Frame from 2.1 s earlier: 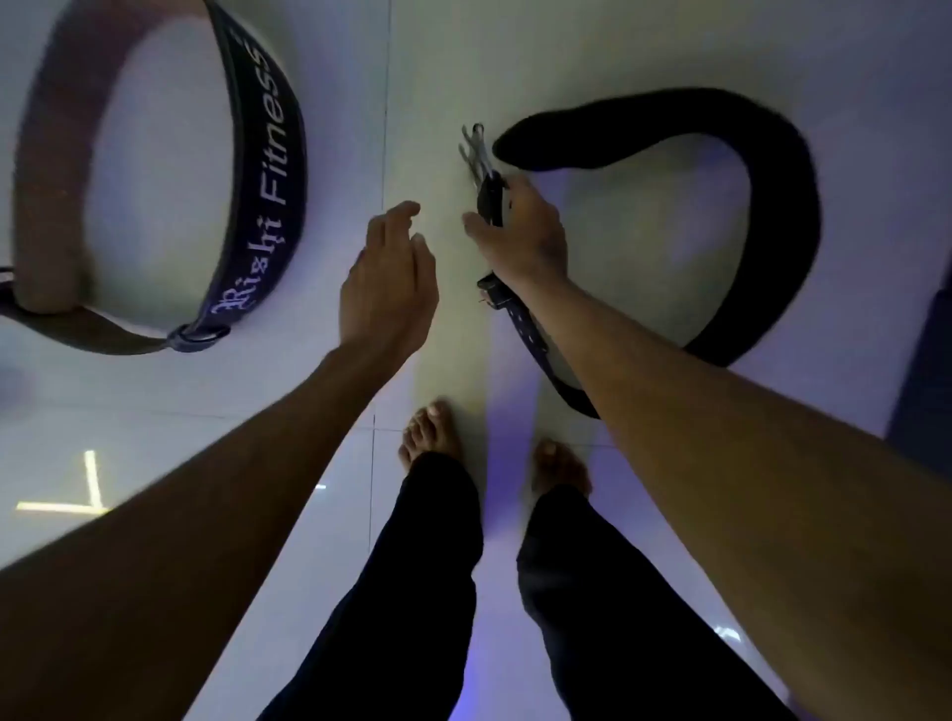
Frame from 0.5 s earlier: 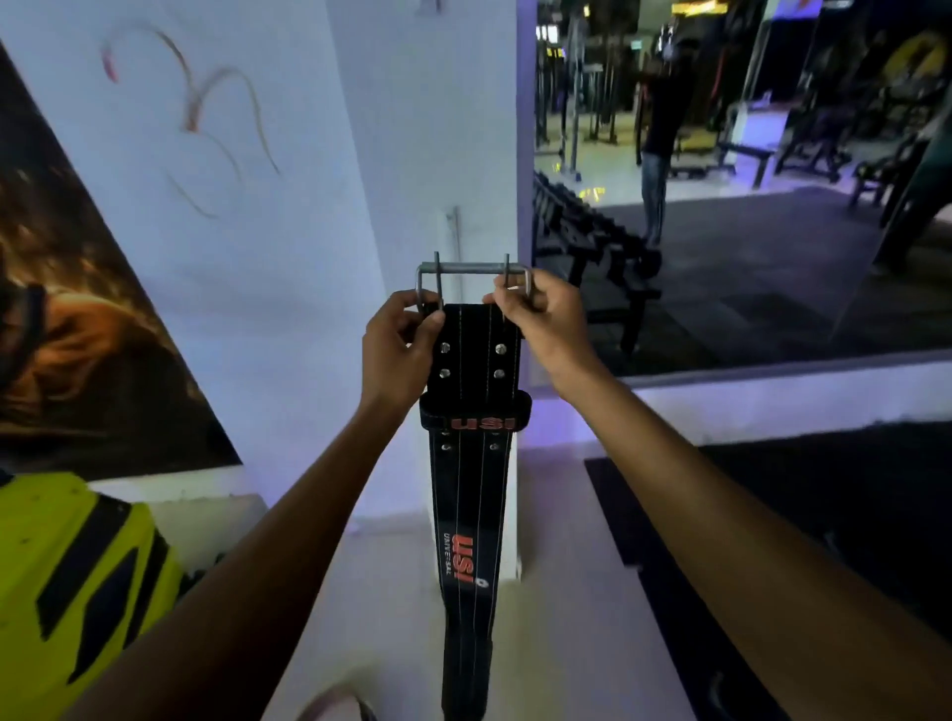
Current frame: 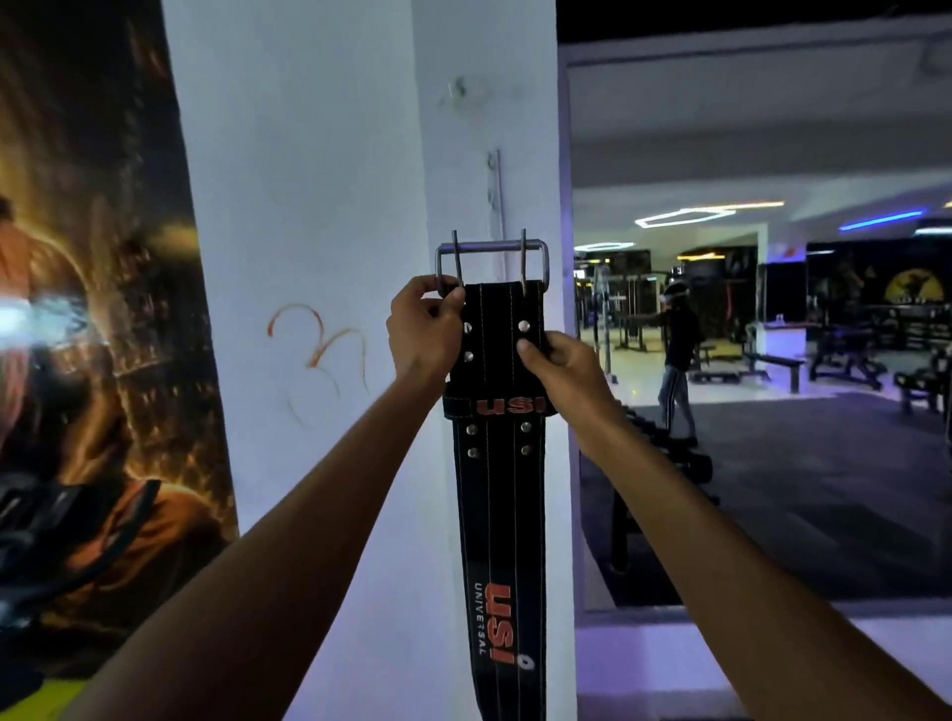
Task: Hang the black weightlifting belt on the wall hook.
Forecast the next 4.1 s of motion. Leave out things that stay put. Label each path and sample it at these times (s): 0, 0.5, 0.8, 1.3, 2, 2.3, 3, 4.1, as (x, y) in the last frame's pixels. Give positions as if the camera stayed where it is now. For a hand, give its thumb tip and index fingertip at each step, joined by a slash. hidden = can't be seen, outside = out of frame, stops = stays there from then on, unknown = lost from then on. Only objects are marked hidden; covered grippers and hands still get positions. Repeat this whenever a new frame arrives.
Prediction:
black USI weightlifting belt: (503, 528) (508, 504) (510, 514) (505, 510) (510, 527) (519, 532) (533, 533) (531, 483)
left hand: (453, 292)/(457, 287) (447, 256)/(450, 253) (450, 269)/(450, 266) (447, 269)/(448, 266) (469, 317)/(459, 309) (466, 377)/(480, 379) (511, 491)/(511, 481) (497, 307)/(489, 287)
right hand: (522, 342)/(514, 341) (506, 512)/(512, 513) (515, 554)/(520, 541) (515, 606)/(517, 589) (509, 281)/(516, 283) (514, 289)/(520, 288) (536, 304)/(542, 298) (534, 301)/(545, 284)

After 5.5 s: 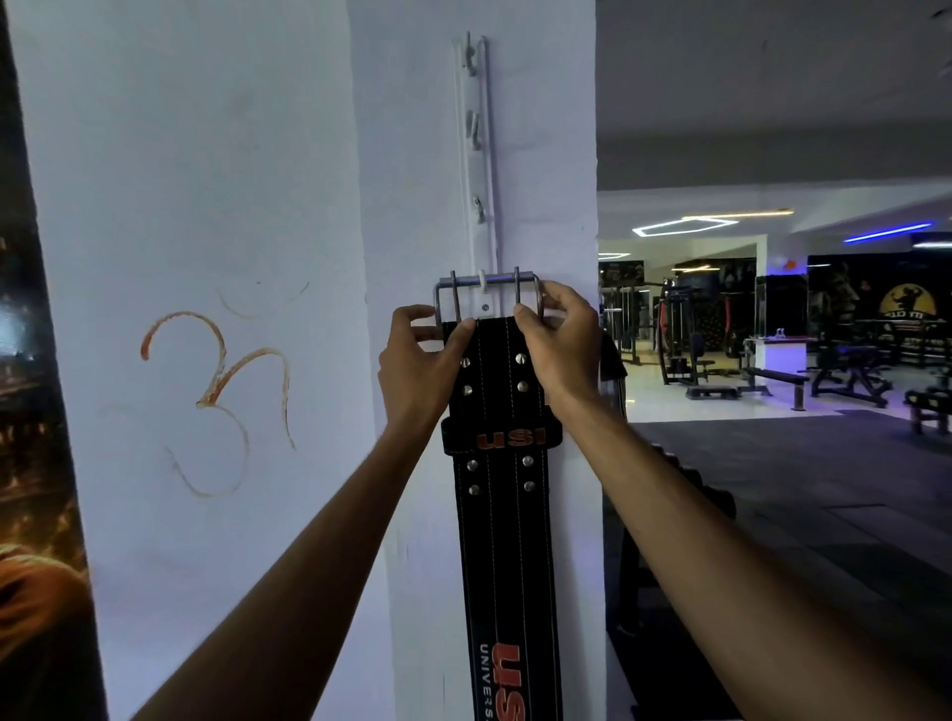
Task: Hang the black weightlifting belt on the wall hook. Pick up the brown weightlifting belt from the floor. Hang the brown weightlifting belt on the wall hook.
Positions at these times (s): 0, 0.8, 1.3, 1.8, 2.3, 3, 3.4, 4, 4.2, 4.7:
black USI weightlifting belt: (509, 565) (445, 634) stops
left hand: (471, 315)/(434, 308) outside unknown
right hand: (521, 307)/(534, 286) outside unknown

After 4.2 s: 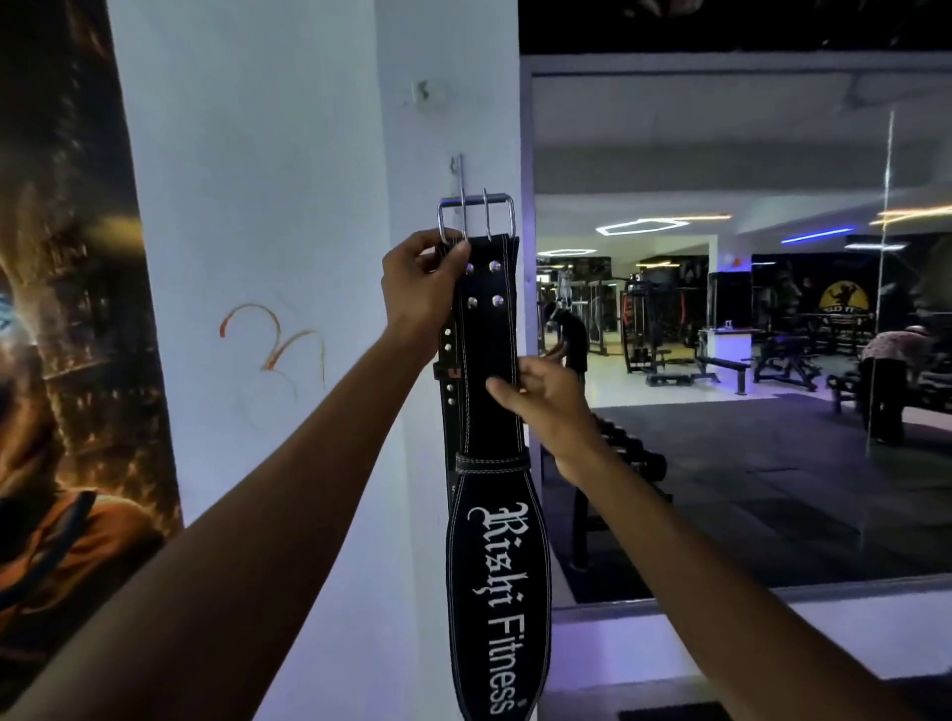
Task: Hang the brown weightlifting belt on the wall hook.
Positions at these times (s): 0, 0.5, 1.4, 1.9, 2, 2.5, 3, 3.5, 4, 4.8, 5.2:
brown-lined Rishi Fitness weightlifting belt: (495, 513) (479, 521) (481, 534) (487, 545) (489, 546) (519, 536) (521, 538) (515, 565) (519, 584) (514, 592) (513, 605)
left hand: (464, 252)/(463, 244) (455, 251)/(453, 242) (446, 281)/(445, 276) (451, 294)/(431, 281) (450, 299)/(444, 289) (491, 439)/(493, 460) (507, 570)/(508, 554) (472, 422)/(476, 414) (506, 464)/(499, 468) (496, 598)/(501, 592) (466, 411)/(463, 396)
right hand: (495, 390)/(497, 375) (480, 573)/(492, 563) (496, 573)/(500, 553) (482, 292)/(489, 293) (478, 290)/(480, 295) (508, 287)/(514, 288) (522, 287)/(530, 289) (517, 312)/(524, 312) (520, 334)/(527, 332) (516, 348)/(524, 344) (518, 365)/(545, 356)

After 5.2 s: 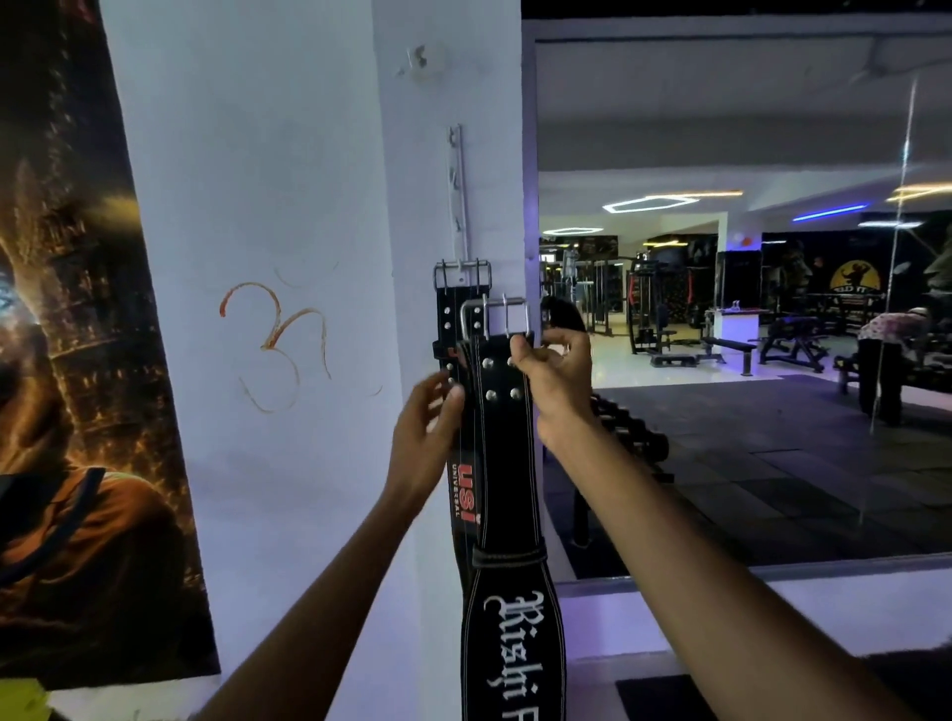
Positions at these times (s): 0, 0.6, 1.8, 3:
brown-lined Rishi Fitness weightlifting belt: (510, 580) (524, 473) (471, 333) (466, 327)
left hand: (462, 389)/(459, 375) (498, 289)/(478, 255) (456, 177)/(440, 161) (448, 190)/(452, 186)
right hand: (515, 344)/(543, 334) (524, 281)/(522, 256) (464, 172)/(475, 174) (460, 186)/(467, 189)

